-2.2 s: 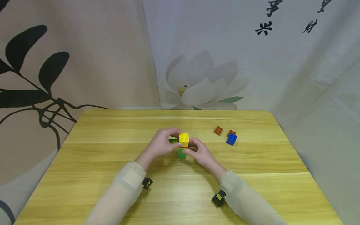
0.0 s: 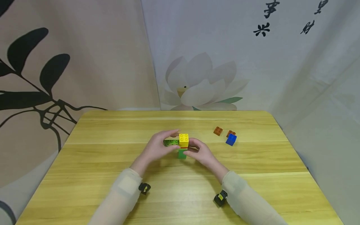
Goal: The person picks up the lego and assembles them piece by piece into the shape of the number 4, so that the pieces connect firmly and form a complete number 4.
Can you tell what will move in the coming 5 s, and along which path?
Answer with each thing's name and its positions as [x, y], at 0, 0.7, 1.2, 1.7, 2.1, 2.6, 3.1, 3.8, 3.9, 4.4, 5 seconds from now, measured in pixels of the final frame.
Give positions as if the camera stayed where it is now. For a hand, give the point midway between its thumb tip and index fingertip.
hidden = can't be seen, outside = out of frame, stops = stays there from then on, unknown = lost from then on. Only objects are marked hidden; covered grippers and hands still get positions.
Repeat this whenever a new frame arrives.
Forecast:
blue square lego brick: [231, 140] [231, 140] [231, 140] [231, 140] [231, 140] [231, 140] [223, 135] [202, 124] [199, 124] [180, 126] [167, 135]
left hand: [176, 139] [160, 138] [158, 141] [158, 143] [159, 143] stops
right hand: [181, 146] [200, 141] [219, 134] [229, 133] [230, 135] [230, 137] [221, 133] [202, 124] [198, 123] [179, 125] [166, 134]

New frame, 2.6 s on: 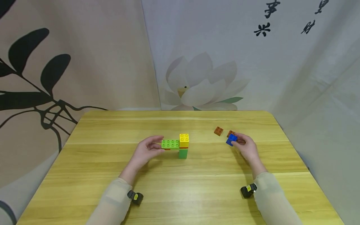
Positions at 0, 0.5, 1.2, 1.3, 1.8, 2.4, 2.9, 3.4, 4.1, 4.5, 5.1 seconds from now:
blue square lego brick: [232, 140] [223, 135] [203, 124] [200, 124] [180, 126] [168, 135] [166, 139] [166, 141] [166, 140] stops
right hand: [230, 137] [222, 134] [202, 124] [198, 123] [179, 125] [166, 134] [163, 138] [163, 140] [165, 140] stops

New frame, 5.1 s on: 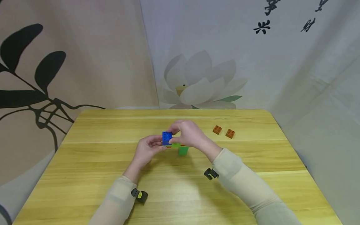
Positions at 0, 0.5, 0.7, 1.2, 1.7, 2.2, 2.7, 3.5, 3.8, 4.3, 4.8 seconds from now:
right hand: [165, 138] [166, 138] [166, 138] [166, 138] [166, 138] [167, 138] [167, 138] [169, 135] [179, 134] [200, 135] [217, 138]

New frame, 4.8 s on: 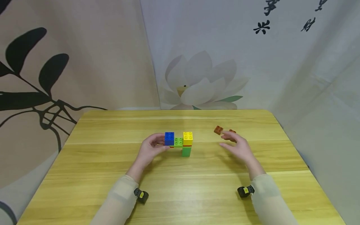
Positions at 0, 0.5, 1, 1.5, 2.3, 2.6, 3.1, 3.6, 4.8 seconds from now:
brown square lego brick: [232, 131] [232, 131] [231, 134] [231, 133] [232, 134] [232, 134] [225, 132] [212, 128] [191, 133]
right hand: [218, 138] [229, 135] [230, 133] [229, 133] [229, 134] [229, 134] [223, 131] [210, 129] [188, 133]

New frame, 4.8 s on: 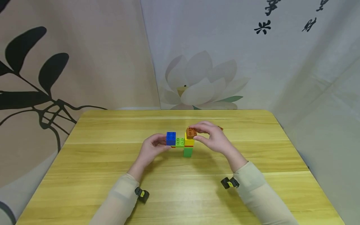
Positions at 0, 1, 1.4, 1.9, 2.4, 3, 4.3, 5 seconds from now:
right hand: [188, 133] [188, 135] [187, 135] [188, 135] [187, 135] [188, 135] [209, 134] [217, 128]

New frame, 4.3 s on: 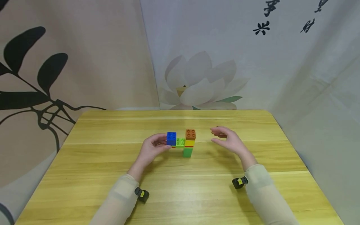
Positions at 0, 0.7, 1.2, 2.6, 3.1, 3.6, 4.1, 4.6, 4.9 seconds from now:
brown square lego brick: [217, 133] [217, 133] [218, 130] [217, 133] [214, 130] [205, 121] [189, 125] [175, 131] [172, 134]
right hand: [208, 134] [216, 129] [216, 128] [214, 133] [210, 129] [203, 121] [187, 125] [174, 132] [170, 134]

